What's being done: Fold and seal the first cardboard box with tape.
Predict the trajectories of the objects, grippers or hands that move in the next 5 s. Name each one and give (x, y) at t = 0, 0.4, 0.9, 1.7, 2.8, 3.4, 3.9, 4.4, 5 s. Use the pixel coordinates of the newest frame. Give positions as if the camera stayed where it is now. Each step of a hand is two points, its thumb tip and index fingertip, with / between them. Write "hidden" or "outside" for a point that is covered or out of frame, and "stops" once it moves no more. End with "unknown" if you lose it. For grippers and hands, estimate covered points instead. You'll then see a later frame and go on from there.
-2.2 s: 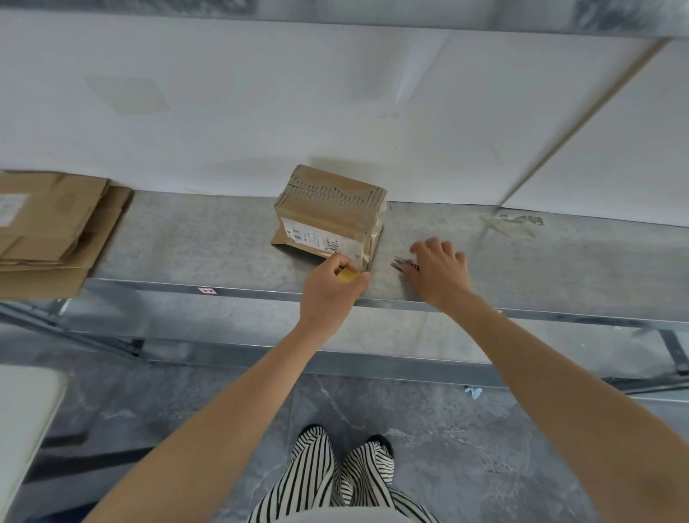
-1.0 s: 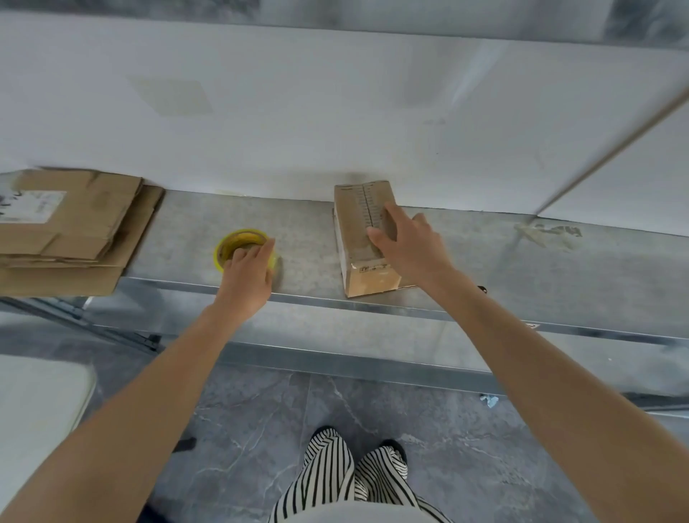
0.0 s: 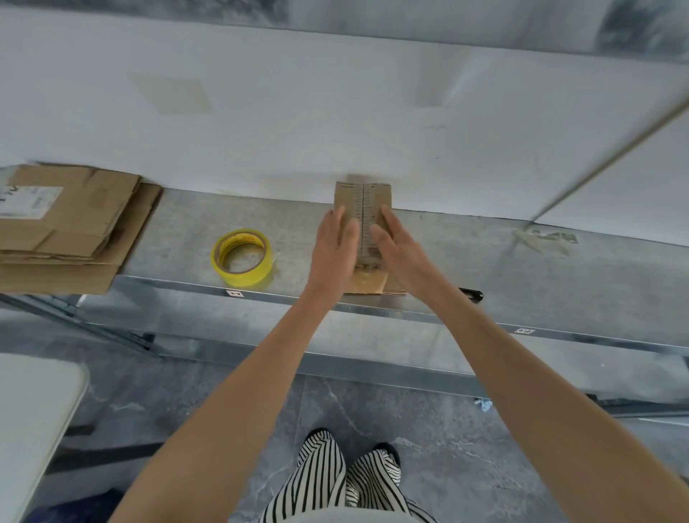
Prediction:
yellow tape roll: (242, 258) (242, 258) (242, 258) (242, 258) (242, 258) (239, 255) (275, 223) (299, 204) (294, 215)
left hand: (353, 222)/(354, 214) (352, 235)/(343, 208) (358, 261)/(343, 205) (346, 238)/(345, 212) (344, 280)/(333, 227) (277, 271)/(269, 250) (275, 245)/(282, 241) (312, 227)/(316, 205) (317, 220)/(271, 223)
right hand: (369, 227)/(382, 204) (379, 231)/(382, 207) (368, 262)/(380, 207) (383, 241)/(391, 219) (380, 285)/(405, 224) (379, 268)/(403, 209) (343, 233)/(354, 182) (346, 209)/(351, 214) (404, 194)/(410, 199)

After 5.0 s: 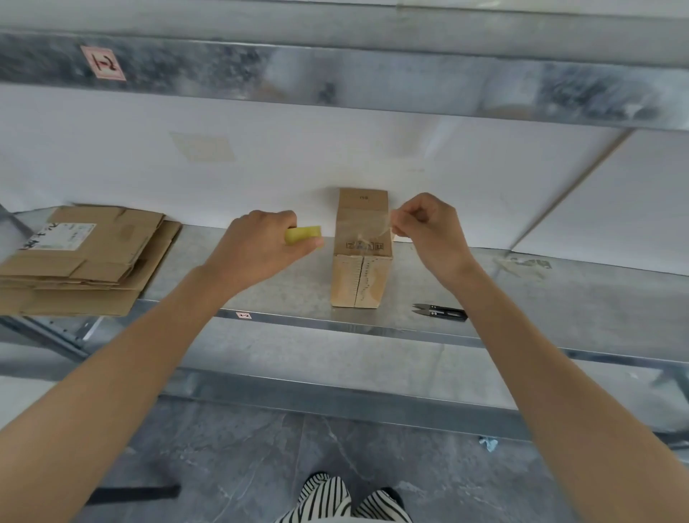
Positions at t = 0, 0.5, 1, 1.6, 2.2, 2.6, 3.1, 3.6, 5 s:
yellow tape roll: (301, 234) (297, 247) (309, 260) (317, 267) (318, 269) (318, 268) (319, 269) (322, 270) (362, 300)
left hand: (320, 239)/(282, 243) (307, 237)/(279, 248) (316, 246)/(294, 261) (324, 253)/(305, 268) (327, 253)/(306, 269) (326, 251)/(305, 267) (329, 251)/(307, 269) (330, 252)/(310, 270) (369, 281)/(367, 289)
right hand: (390, 219)/(394, 222) (420, 241)/(425, 245) (413, 256)/(415, 258) (394, 262)/(392, 271) (407, 261)/(393, 274) (425, 267)/(415, 251) (378, 287)/(375, 238) (377, 271)/(395, 248) (362, 260)/(361, 229)

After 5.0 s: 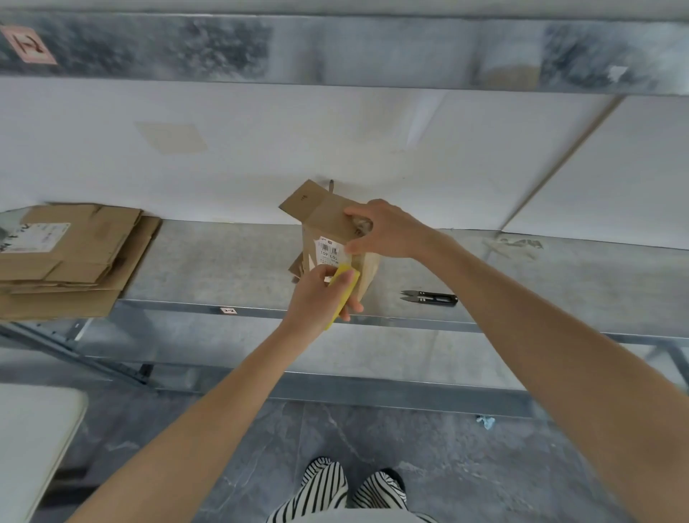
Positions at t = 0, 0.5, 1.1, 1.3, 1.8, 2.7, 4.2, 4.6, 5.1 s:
small cardboard box: (334, 236) (343, 227) (347, 225) (349, 225) (349, 225) (349, 225) (349, 225) (359, 221) (356, 225)
yellow tape roll: (342, 291) (369, 278) (367, 295) (366, 296) (370, 298) (369, 299) (365, 276) (367, 279) (351, 307)
black thread snips: (430, 298) (430, 298) (430, 298) (430, 298) (423, 290) (398, 265) (392, 258) (402, 262) (419, 250)
left hand: (352, 270)/(350, 279) (371, 267)/(371, 247) (370, 264)/(377, 269) (368, 264)/(376, 270) (374, 267)/(381, 272) (373, 269)/(380, 273) (368, 264)/(375, 269) (371, 268)/(377, 282) (350, 277)/(358, 285)
right hand: (344, 249)/(343, 217) (366, 237)/(345, 200) (380, 233)/(385, 187) (409, 259)/(415, 228) (432, 290)/(432, 294) (399, 274)/(398, 275) (389, 268)/(388, 266) (389, 271)/(383, 265) (408, 255)/(404, 251)

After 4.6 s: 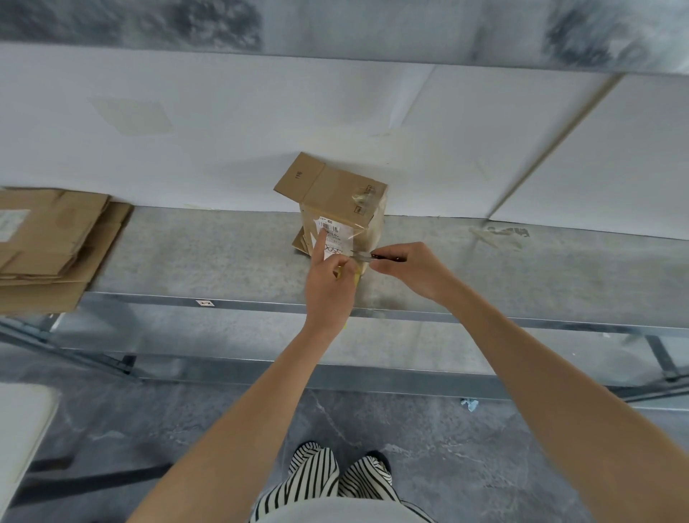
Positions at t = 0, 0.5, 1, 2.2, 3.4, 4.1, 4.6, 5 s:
small cardboard box: (339, 210) (337, 214) (329, 216) (329, 216) (329, 210) (333, 211) (338, 214) (323, 227)
yellow tape roll: (347, 272) (330, 301) (313, 283) (263, 256) (209, 275) stops
black thread snips: (381, 257) (400, 243) (377, 247) (358, 246) (386, 254) (413, 272) (428, 285) (428, 285)
left hand: (353, 259)/(359, 274) (331, 269)/(339, 277) (327, 267)/(320, 265) (266, 268)/(274, 241) (364, 232)/(370, 237) (354, 225)/(363, 240) (346, 235)/(350, 249) (293, 245)/(297, 245)
right hand: (371, 263)/(366, 256) (391, 245)/(388, 241) (370, 255)/(368, 255) (355, 252)/(354, 251) (377, 252)/(374, 268) (403, 273)/(411, 271) (392, 192)/(390, 185) (346, 216)/(339, 197)

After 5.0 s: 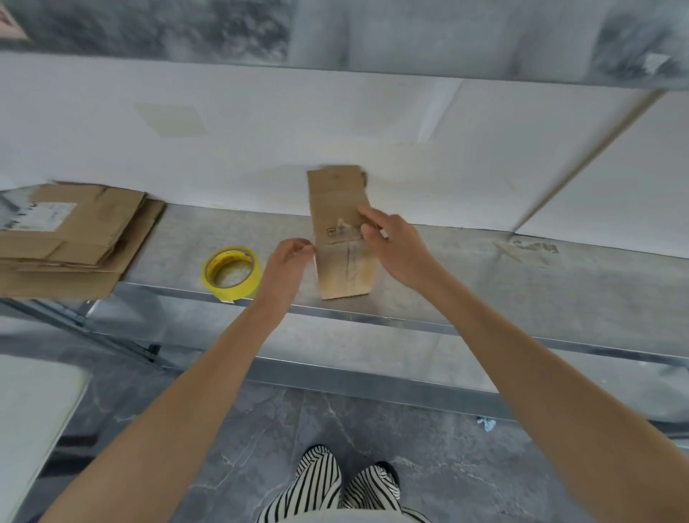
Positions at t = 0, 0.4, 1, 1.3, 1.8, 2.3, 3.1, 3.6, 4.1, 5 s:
left hand: (312, 248)/(315, 249) (308, 248)/(320, 251) (308, 243)/(307, 254) (308, 242)/(308, 252) (310, 241)/(293, 236) (306, 233)/(319, 244) (326, 216)/(332, 206) (346, 235)/(328, 211) (344, 227)/(325, 195) (332, 251)/(299, 203)
right hand: (365, 223)/(359, 203) (361, 229)/(357, 209) (365, 229)/(363, 209) (364, 230)/(362, 208) (364, 229)/(361, 209) (364, 230)/(364, 210) (362, 223)/(361, 209) (350, 250)/(364, 211) (346, 234)/(361, 209) (352, 251)/(380, 208)

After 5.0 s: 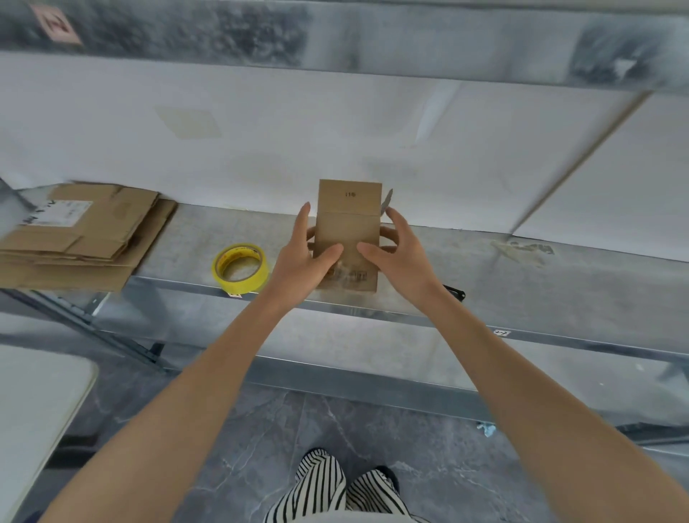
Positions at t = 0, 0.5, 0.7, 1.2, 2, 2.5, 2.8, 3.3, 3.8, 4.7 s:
small cardboard box: (349, 235) (352, 261) (345, 262) (335, 264) (649, 319) outside outside outside outside outside
left hand: (339, 244)/(308, 199) (341, 293)/(314, 235) (332, 297)/(314, 238) (304, 288)/(298, 237) (540, 297)/(539, 254) outside outside outside outside outside
right hand: (358, 245)/(384, 206) (369, 256)/(382, 234) (381, 261)/(375, 225) (397, 268)/(387, 234) outside outside outside outside outside outside

